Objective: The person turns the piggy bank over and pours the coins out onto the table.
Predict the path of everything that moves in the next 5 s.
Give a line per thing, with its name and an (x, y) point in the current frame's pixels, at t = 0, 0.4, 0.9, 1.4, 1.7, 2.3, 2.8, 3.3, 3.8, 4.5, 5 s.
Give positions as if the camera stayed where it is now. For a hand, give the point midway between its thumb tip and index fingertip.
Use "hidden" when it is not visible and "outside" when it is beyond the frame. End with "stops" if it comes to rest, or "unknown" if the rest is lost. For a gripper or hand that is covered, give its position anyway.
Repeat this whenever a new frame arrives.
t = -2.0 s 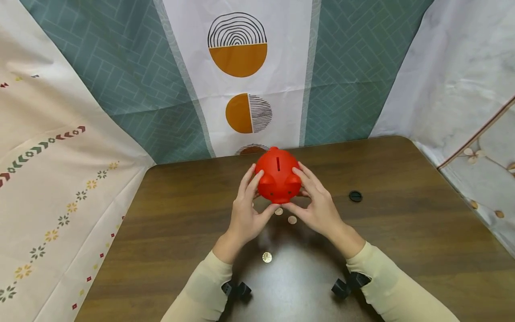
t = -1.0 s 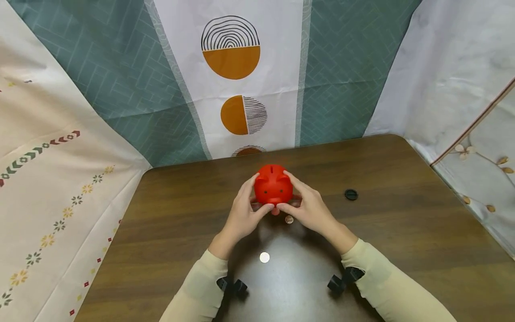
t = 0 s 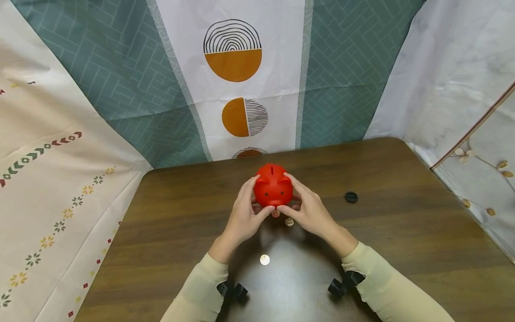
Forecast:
red piggy bank: (273, 185) (273, 179) (273, 184) (273, 175) (273, 183) (274, 186) (274, 180) (273, 185) (274, 188) (274, 186) (274, 180)

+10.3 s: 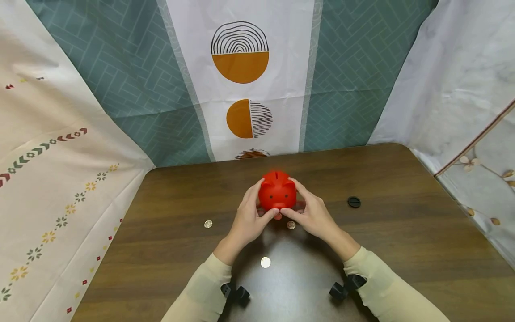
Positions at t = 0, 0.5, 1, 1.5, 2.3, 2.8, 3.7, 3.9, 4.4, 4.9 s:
red piggy bank: (278, 192) (278, 194) (278, 188) (276, 187) (265, 195) (249, 188) (229, 186) (226, 187) stops
left hand: (270, 195) (270, 195) (270, 194) (269, 194) (256, 202) (239, 197) (219, 195) (216, 194) stops
right hand: (282, 195) (283, 195) (283, 193) (283, 194) (272, 201) (256, 193) (235, 187) (232, 188) (230, 190) (227, 191)

